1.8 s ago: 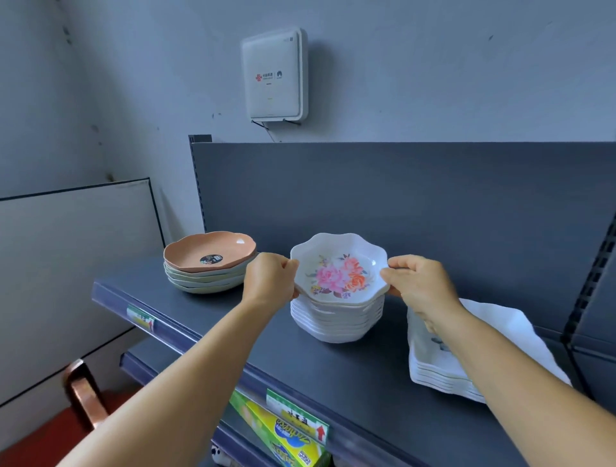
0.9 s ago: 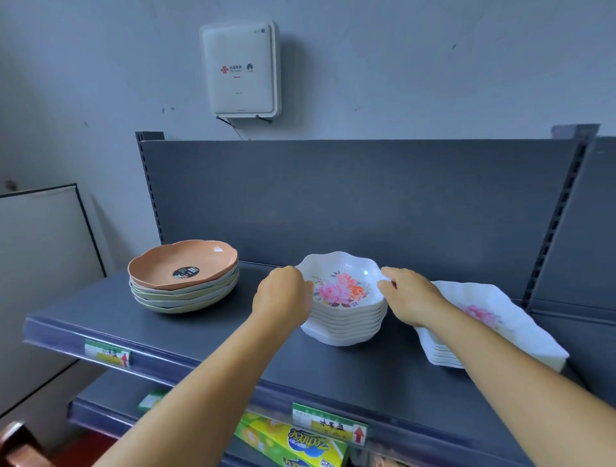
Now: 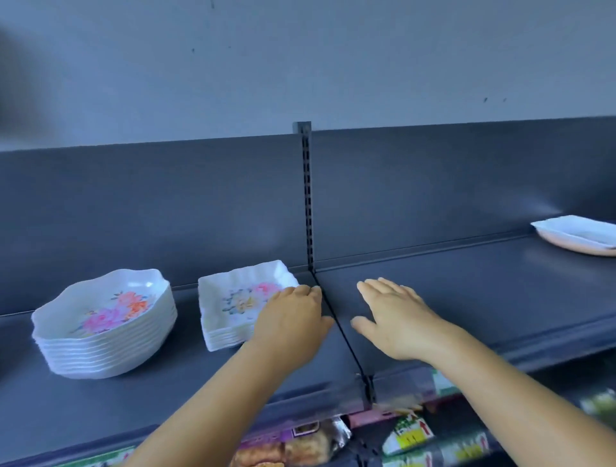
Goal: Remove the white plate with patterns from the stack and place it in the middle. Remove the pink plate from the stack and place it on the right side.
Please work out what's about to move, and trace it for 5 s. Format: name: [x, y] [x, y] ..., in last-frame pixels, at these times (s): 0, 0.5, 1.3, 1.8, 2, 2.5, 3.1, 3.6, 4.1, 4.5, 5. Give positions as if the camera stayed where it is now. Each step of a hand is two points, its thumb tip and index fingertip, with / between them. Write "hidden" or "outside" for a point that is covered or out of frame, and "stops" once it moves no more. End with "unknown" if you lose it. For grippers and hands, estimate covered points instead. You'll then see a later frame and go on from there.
white square plate with pink and yellow flowers: [580, 230] [580, 230] [580, 230] [580, 230] [580, 230] [575, 238] [562, 237] [515, 234] [456, 256] [393, 287] [273, 294]
pink scalloped plate: [577, 246] [577, 246] [577, 246] [577, 246] [577, 246] [577, 246] [586, 262] [557, 240] [492, 249] [432, 273] [355, 250]
left hand: [332, 310]/[319, 287] [525, 314]/[501, 290] [613, 255]/[590, 246] [594, 239]/[577, 236] [593, 235]/[580, 237] [584, 233]/[560, 235] [544, 235]/[550, 240] [511, 234]/[511, 240] [453, 267]/[454, 275] [375, 325]/[380, 336] [217, 359]/[234, 369]
right hand: [351, 310]/[356, 273] [556, 321]/[554, 283] outside outside outside outside outside [600, 235]/[596, 244] [536, 245]/[528, 253] [471, 272]/[468, 289] [410, 252]/[400, 258]

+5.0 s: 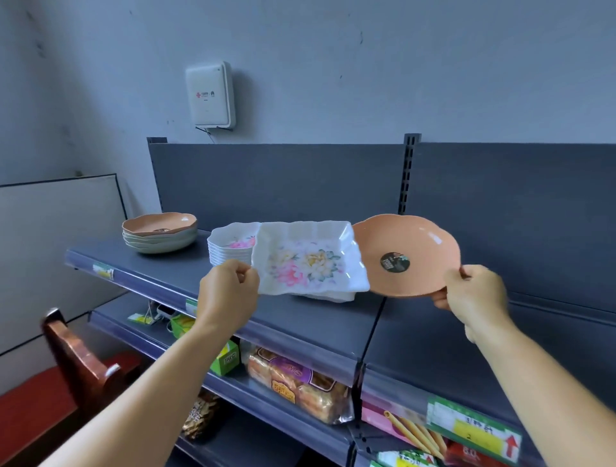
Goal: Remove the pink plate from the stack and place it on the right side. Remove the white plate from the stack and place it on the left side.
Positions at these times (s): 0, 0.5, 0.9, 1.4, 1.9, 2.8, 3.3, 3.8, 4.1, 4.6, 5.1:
white square plate with pink and yellow flowers: [308, 258] [319, 258] [318, 270] [327, 267] stops
pink scalloped plate: [404, 256] [392, 233] [358, 246] [271, 225] [165, 215] [155, 219] [155, 220] [155, 220] [155, 220] hidden hidden
left hand: [245, 269]/[254, 282] [270, 260]/[272, 266] [274, 261]/[272, 269] [229, 225]/[226, 237] [118, 223]/[123, 229] [122, 223]/[113, 225] [138, 233]/[138, 229] [195, 262]/[203, 243] [249, 282]/[261, 255] [420, 372]/[433, 321] outside
right hand: [455, 275]/[442, 278] [437, 253]/[426, 255] [402, 256]/[394, 257] [311, 235]/[308, 236] [198, 222]/[194, 224] [190, 221]/[189, 227] [162, 235]/[175, 226] [196, 258]/[216, 235] [253, 280]/[279, 254] [439, 385]/[479, 347] outside

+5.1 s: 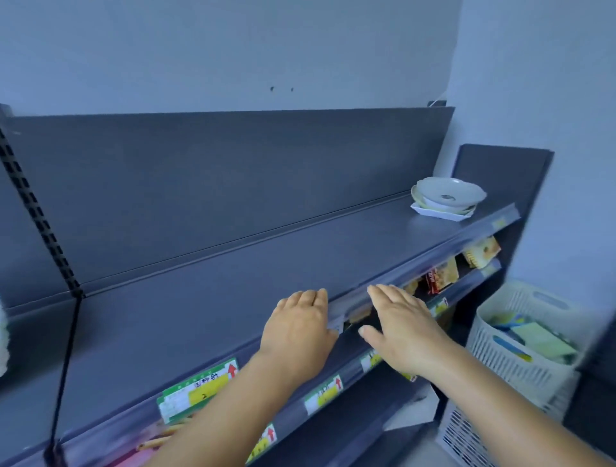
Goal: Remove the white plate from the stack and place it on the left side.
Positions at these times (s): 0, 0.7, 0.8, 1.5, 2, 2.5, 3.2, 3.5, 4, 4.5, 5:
plain white scalloped plate: [450, 192] [450, 192] [450, 192] [450, 192] [434, 189] [425, 193] [384, 198] [340, 224] [210, 316] outside outside
white scalloped dish with multicolored flowers: [446, 206] [446, 206] [446, 206] [446, 206] [446, 206] [449, 209] [406, 202] [362, 219] [268, 259] [106, 296] outside
left hand: [338, 317]/[326, 275] [413, 226]/[406, 203] [418, 221]/[411, 202] [438, 189]/[421, 189] [407, 192]/[408, 192] [396, 194]/[399, 195] [347, 209]/[355, 202] [289, 244]/[300, 232] [86, 396]/[127, 343] outside unknown
right hand: [359, 317]/[369, 275] [431, 233]/[443, 211] [439, 227]/[452, 206] [476, 198]/[480, 197] [475, 195]/[477, 197] [479, 202]/[478, 203] [442, 199]/[434, 205] [403, 218]/[394, 223] [316, 258]/[310, 262] [168, 289]/[156, 292] outside

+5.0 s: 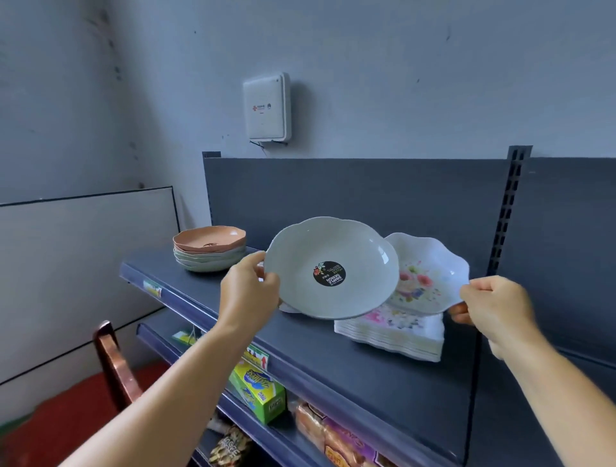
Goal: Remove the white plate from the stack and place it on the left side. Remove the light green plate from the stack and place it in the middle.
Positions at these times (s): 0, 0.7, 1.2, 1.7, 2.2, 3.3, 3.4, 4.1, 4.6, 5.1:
plain white scalloped plate: [331, 268] [264, 222] [268, 236] [247, 235] [210, 230] [223, 238] [223, 238] [223, 238] hidden hidden
white scalloped dish with multicolored flowers: [424, 274] [305, 259] [301, 267] [271, 258] [271, 258] [271, 258] [271, 258] [271, 258] [271, 258] hidden
left hand: [267, 276]/[288, 261] [208, 234]/[225, 227] [211, 239]/[227, 231] [189, 236]/[204, 228] [158, 232]/[169, 233] [190, 247]/[194, 240] [198, 254]/[202, 243] [313, 331]/[330, 301] outside unknown
right hand: [469, 297]/[459, 292] [340, 259]/[330, 265] [330, 264]/[327, 274] [253, 237]/[265, 228] [208, 234]/[221, 231] [199, 249]/[218, 238] [202, 253]/[221, 242] [329, 347]/[368, 314] outside unknown

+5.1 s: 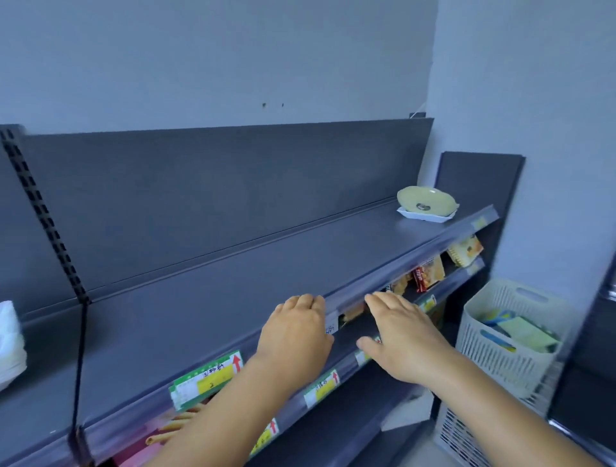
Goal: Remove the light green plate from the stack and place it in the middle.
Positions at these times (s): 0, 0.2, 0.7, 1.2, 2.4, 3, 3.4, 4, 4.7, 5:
light green scalloped plate: [426, 201] [426, 201] [426, 201] [426, 201] [421, 196] [389, 194] [340, 210] [224, 269] outside outside
white square plate with floral pattern: [425, 216] [425, 216] [425, 216] [425, 216] [429, 217] [414, 213] [369, 217] [276, 253] [44, 310] outside
left hand: [333, 322]/[324, 293] [360, 287]/[351, 259] [396, 237]/[390, 222] [416, 209]/[405, 199] [396, 203]/[399, 201] [361, 202]/[361, 201] [307, 224]/[308, 221] [140, 320]/[159, 307] outside outside
right hand: [354, 328]/[363, 281] [381, 295]/[391, 258] [419, 244]/[429, 220] [442, 217]/[449, 206] [452, 210]/[460, 210] [437, 208]/[433, 212] [397, 214]/[389, 215] [311, 250]/[305, 249] [92, 294]/[76, 302] [41, 301]/[29, 307]

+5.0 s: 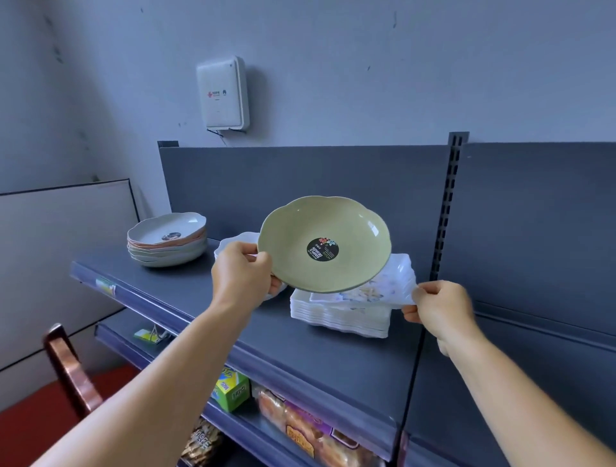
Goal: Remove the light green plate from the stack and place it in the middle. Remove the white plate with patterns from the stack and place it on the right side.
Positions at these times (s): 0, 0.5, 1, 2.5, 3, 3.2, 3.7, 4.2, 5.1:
light green scalloped plate: [324, 244] [313, 253] [238, 244] [146, 222] [153, 223] [155, 225] [147, 224] [146, 223] [137, 216]
white square plate with floral pattern: [373, 286] [351, 297] [313, 289] hidden hidden hidden hidden hidden hidden
left hand: [255, 261]/[272, 262] [257, 267]/[272, 270] [191, 257]/[203, 244] [123, 226]/[125, 230] [143, 235]/[147, 219] [147, 238]/[146, 218] [139, 238]/[145, 222] [138, 246]/[139, 220] [145, 246]/[147, 220]
right hand: [420, 293]/[412, 294] [386, 300]/[394, 308] [290, 260]/[296, 248] [188, 228]/[186, 233] [176, 220]/[202, 209] [175, 221]/[203, 213] [160, 231]/[184, 224] [154, 246]/[180, 234] [148, 248]/[176, 226]

